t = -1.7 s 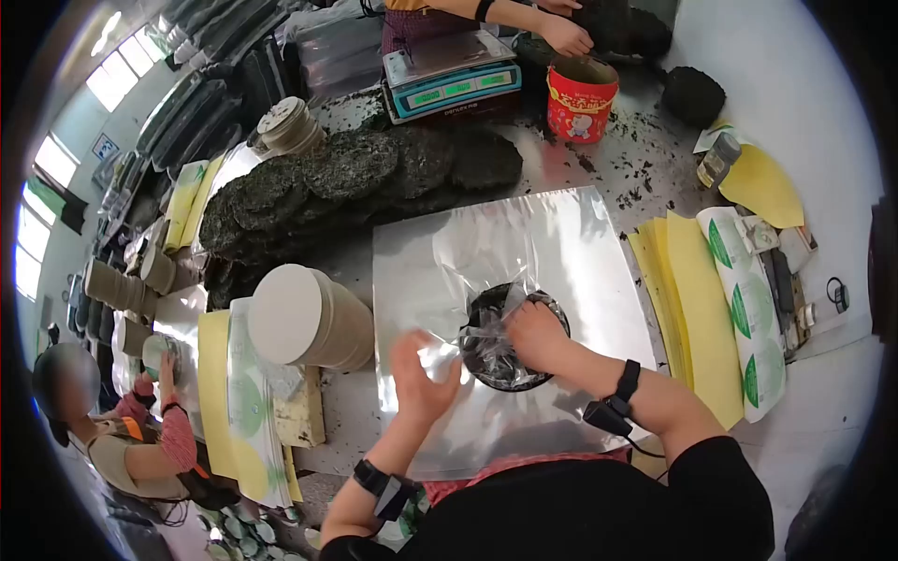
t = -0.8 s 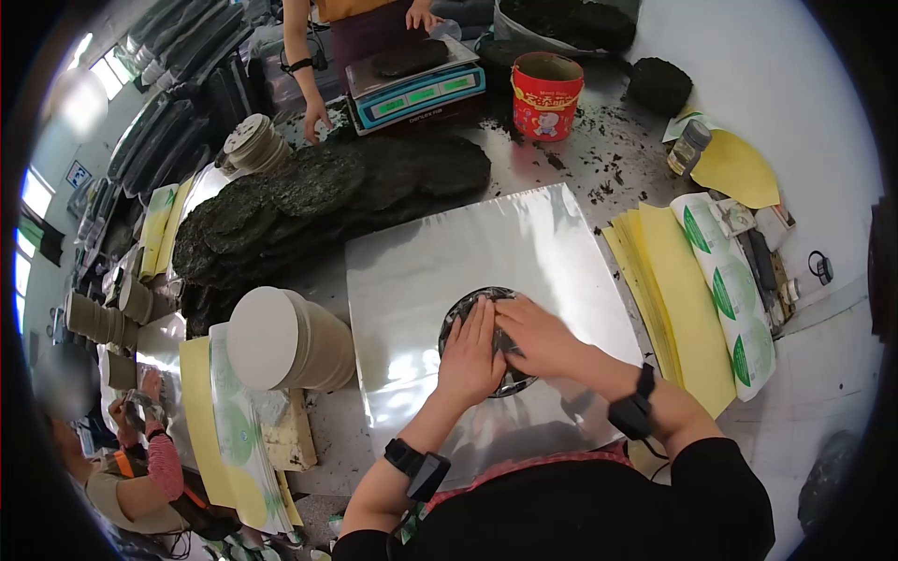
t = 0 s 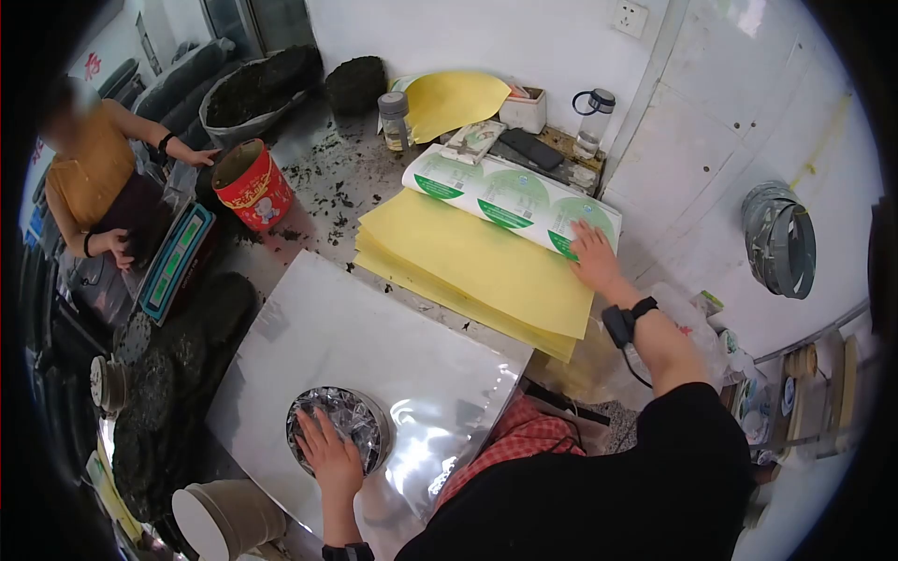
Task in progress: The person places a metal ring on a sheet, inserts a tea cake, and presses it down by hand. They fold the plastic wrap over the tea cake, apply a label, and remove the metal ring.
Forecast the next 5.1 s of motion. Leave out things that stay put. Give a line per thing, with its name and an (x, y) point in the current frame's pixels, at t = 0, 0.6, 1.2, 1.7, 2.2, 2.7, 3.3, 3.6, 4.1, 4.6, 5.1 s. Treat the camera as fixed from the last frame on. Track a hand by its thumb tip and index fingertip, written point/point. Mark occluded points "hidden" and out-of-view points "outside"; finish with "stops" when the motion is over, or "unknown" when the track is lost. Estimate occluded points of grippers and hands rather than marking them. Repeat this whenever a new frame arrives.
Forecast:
metal ring mold: (338, 433) (338, 433) (338, 433) (338, 433) (263, 476) (390, 470) (390, 470) (374, 459) (334, 383) (355, 525) (322, 422)
dark round tea cake: (338, 433) (338, 433) (338, 433) (338, 433) (344, 456) hidden hidden hidden hidden hidden hidden
clear plastic wrap sheet: (341, 431) (338, 431) (329, 447) (329, 447) (342, 460) hidden hidden hidden hidden hidden hidden
round green label: (581, 229) (577, 134) (239, 485) (278, 507) (311, 520) hidden hidden hidden hidden hidden hidden
clear plastic wrap sheet: hidden hidden hidden hidden hidden (325, 420) (325, 420) (334, 429) (344, 433) (363, 475) (344, 422)
left hand: (346, 443)/(315, 411) (348, 438)/(310, 414) (330, 448)/(300, 424) (280, 454)/(267, 443) (222, 488)/(221, 485) (238, 367)/(234, 365) (279, 430)/(271, 424) (390, 550)/(380, 549) (389, 558)/(378, 547) (265, 508)/(276, 513) (322, 543)/(308, 523)
right hand: (576, 258)/(579, 246) (596, 146)/(580, 141) (320, 457)/(292, 430) (343, 481)/(305, 462) (351, 474)/(323, 452) (388, 366)/(375, 331) (375, 423)/(343, 394) (372, 426)/(335, 412) (360, 356)/(328, 336) (366, 477)/(322, 464) (429, 475)/(405, 462)

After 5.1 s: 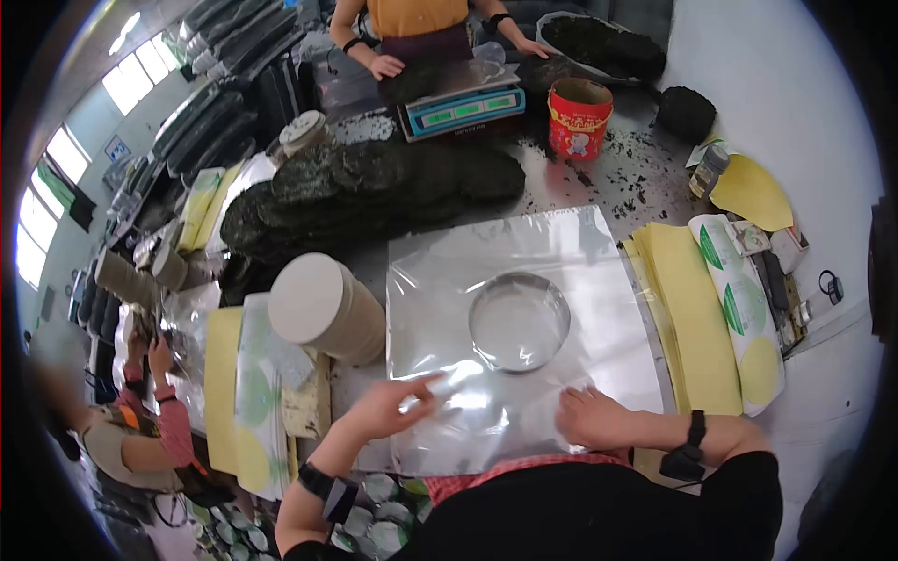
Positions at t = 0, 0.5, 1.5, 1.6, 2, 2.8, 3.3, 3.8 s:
white cardboard disc: (305, 297) (306, 292) (522, 343) hidden hidden hidden hidden hidden
dark round tea cake: (487, 178) (484, 163) (554, 257) (535, 299) (526, 308) (534, 320) (531, 327) (529, 330)
left hand: (425, 409)/(432, 384) (318, 321)/(315, 289) (527, 322)/(520, 293) (492, 302)/(481, 275) (499, 336)/(500, 292) (509, 322)/(517, 298) (508, 299)/(515, 267) (441, 315)/(440, 291)
right hand: (559, 434)/(551, 409) (505, 209)/(501, 196) (617, 308)/(603, 292) (587, 334)/(569, 329) (530, 338)/(513, 298) (535, 353)/(513, 301) (531, 288)/(527, 251) (522, 364)/(493, 316)

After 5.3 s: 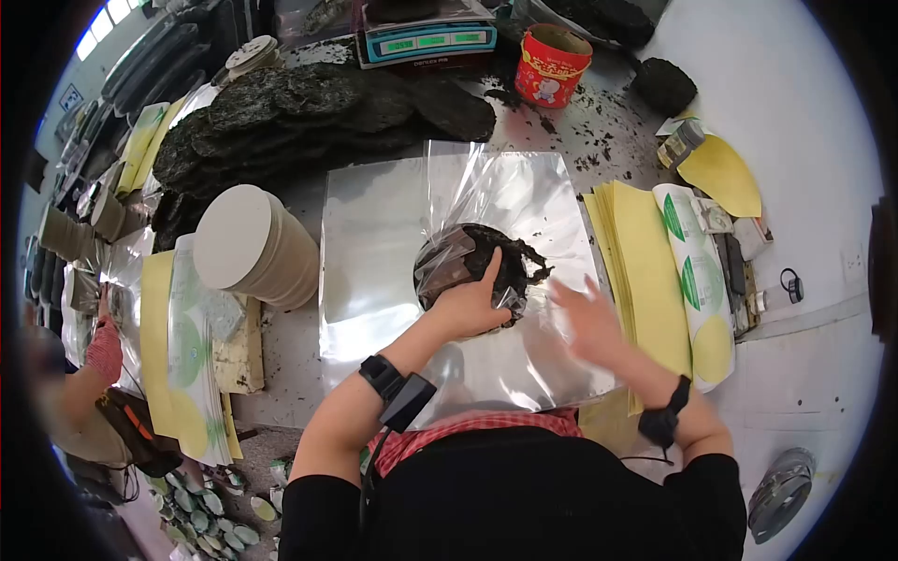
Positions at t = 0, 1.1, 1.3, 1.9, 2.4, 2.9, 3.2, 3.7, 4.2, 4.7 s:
metal ring mold: (470, 278) (470, 278) (470, 278) (470, 278) (470, 278) (470, 278) (470, 278) (470, 278) (385, 287) (463, 300)
clear plastic wrap sheet: (494, 278) (481, 257) (469, 303) (473, 282) (471, 292) (471, 291) (471, 291) (471, 291) (471, 291) hidden
round green label: (704, 285) (704, 285) (704, 285) (704, 285) (706, 281) (726, 233) (475, 285) (475, 282) (488, 302) hidden
left hand: (503, 317)/(489, 248) (450, 269)/(453, 239) (463, 282)/(472, 265) (477, 285)/(488, 244) (495, 311)/(486, 258) (490, 300)/(482, 251) (490, 314)/(492, 274) (460, 290)/(471, 258) (346, 229)/(340, 228) (381, 299)/(379, 300)
right hand: (557, 318)/(562, 278) (500, 262)/(506, 228) (467, 300)/(470, 261) (486, 300)/(487, 261) (689, 289)/(699, 283) (704, 273)/(724, 243) (478, 329)/(487, 264) (434, 319)/(433, 273) (520, 259)/(522, 229) (453, 314)/(437, 285)

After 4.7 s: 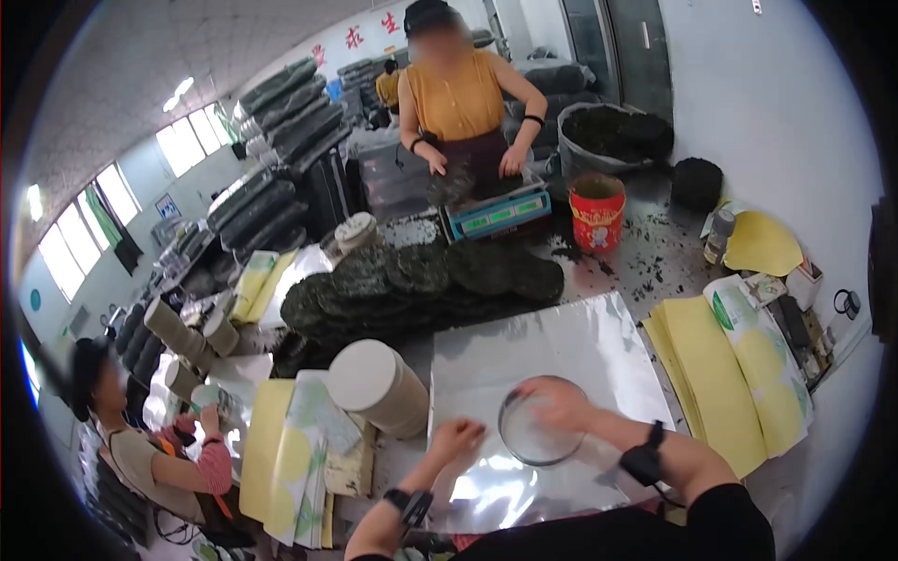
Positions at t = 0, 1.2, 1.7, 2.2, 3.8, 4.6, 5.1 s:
metal ring mold: (542, 421) (492, 492) (552, 398) stops
clear plastic wrap sheet: (540, 414) (505, 484) (549, 419) stops
white cardboard disc: (361, 374) (361, 374) (361, 374) (364, 369) (555, 413) hidden hidden
dark round tea cake: hidden hidden hidden hidden (573, 358) (554, 383) (550, 384)
left hand: (479, 426)/(477, 429) (472, 445)/(476, 449) (486, 487)/(483, 481) (387, 397)/(375, 363) (532, 360)/(537, 348) (529, 387)/(519, 363) (542, 403)/(543, 364)
right hand: (532, 429)/(520, 409) (547, 473)/(514, 441) (574, 495)/(549, 483) (567, 295)/(560, 306) (630, 348)/(624, 353) (591, 375)/(595, 352) (558, 396)/(549, 369)

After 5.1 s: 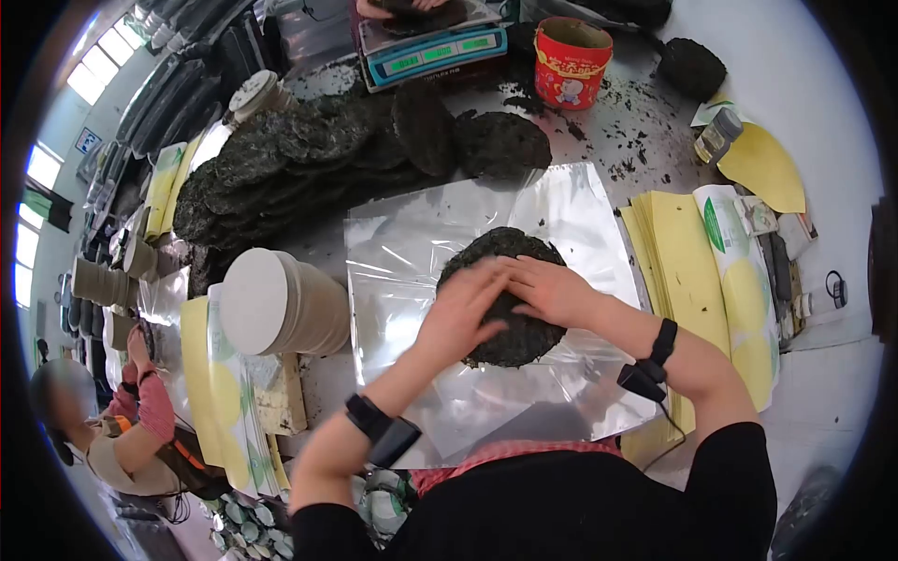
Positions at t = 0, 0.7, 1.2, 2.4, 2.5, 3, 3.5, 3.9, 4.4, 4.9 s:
clear plastic wrap sheet: (498, 320) (498, 320) (498, 320) (525, 306) (525, 313) (500, 300) (513, 305) (510, 320) stops
dark round tea cake: (504, 296) (511, 305) (511, 304) (512, 322) stops
round green label: (723, 217) (723, 217) (723, 217) (723, 217) (723, 217) (723, 217) (723, 217) (723, 217) (724, 220) (626, 240)
left hand: (492, 324)/(495, 272) (498, 318)/(507, 282) (417, 362)/(386, 324) (539, 362)/(527, 299) (538, 364)/(528, 298) (513, 366)/(504, 343) (488, 322)/(497, 301) (509, 341)/(509, 294) (536, 355)/(533, 300) (524, 338)/(527, 296)
right hand: (513, 313)/(502, 274) (518, 329)/(497, 290) (524, 332)/(482, 287) (619, 380)/(614, 366) (592, 442)/(576, 424) (515, 320)/(512, 306) (511, 331)/(529, 279) (514, 322)/(509, 293) (710, 243)/(717, 229) (626, 304)/(634, 277)

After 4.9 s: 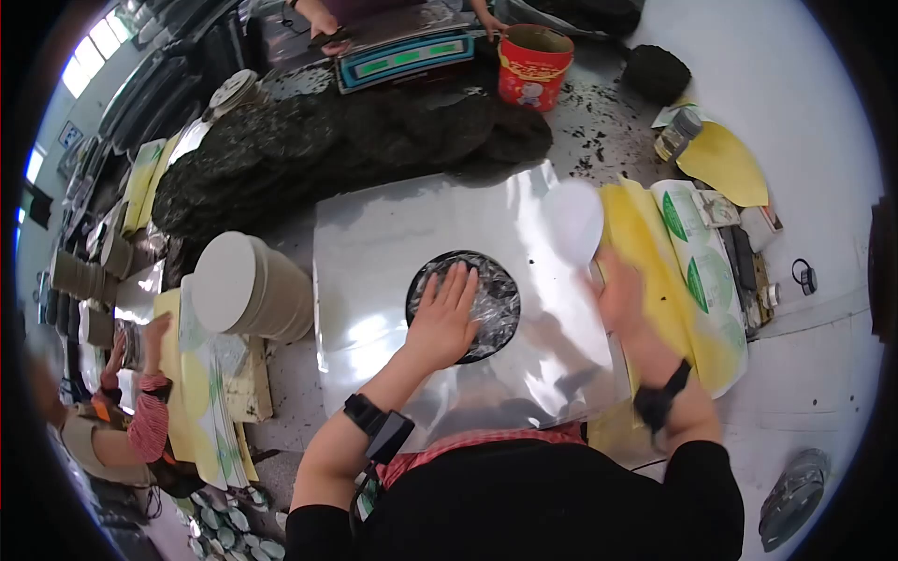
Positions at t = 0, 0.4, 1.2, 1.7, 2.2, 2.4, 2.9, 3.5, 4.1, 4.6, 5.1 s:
metal ring mold: (463, 307) (463, 307) (376, 309) (455, 325) (484, 294) (483, 302) (414, 385) (454, 290) (454, 290) (454, 290) hidden
round green label: (574, 224) (452, 304) (466, 323) hidden hidden hidden hidden hidden hidden hidden hidden
clear plastic wrap sheet: hidden hidden hidden (437, 313) (437, 313) (443, 311) (429, 380) (453, 315) (444, 313) stops
white cardboard disc: (224, 282) (224, 282) (224, 282) (224, 282) (224, 282) (224, 282) (224, 282) (224, 282) (214, 237) (456, 300) hidden
dark round tea cake: hidden hidden hidden hidden hidden hidden (403, 124) (403, 124) (399, 105) (500, 174) (457, 310)
left hand: (477, 319)/(479, 278) (471, 324)/(473, 284) (325, 270)/(320, 265) (357, 385)/(353, 378) (371, 418)/(376, 408) (372, 442)/(376, 432) (339, 345)/(337, 355) (351, 401)/(355, 375) (232, 295)/(234, 261) (490, 333)/(493, 284) (428, 293)/(407, 251)
right hand: (575, 283)/(582, 257) (443, 326)/(451, 274) (493, 287)/(496, 258) (451, 332)/(447, 291) (528, 296)/(520, 259) (528, 304)/(520, 264) (467, 354)/(454, 317) (482, 420)/(465, 386) (447, 125)/(447, 122) (575, 224)/(569, 198) (522, 334)/(519, 301)

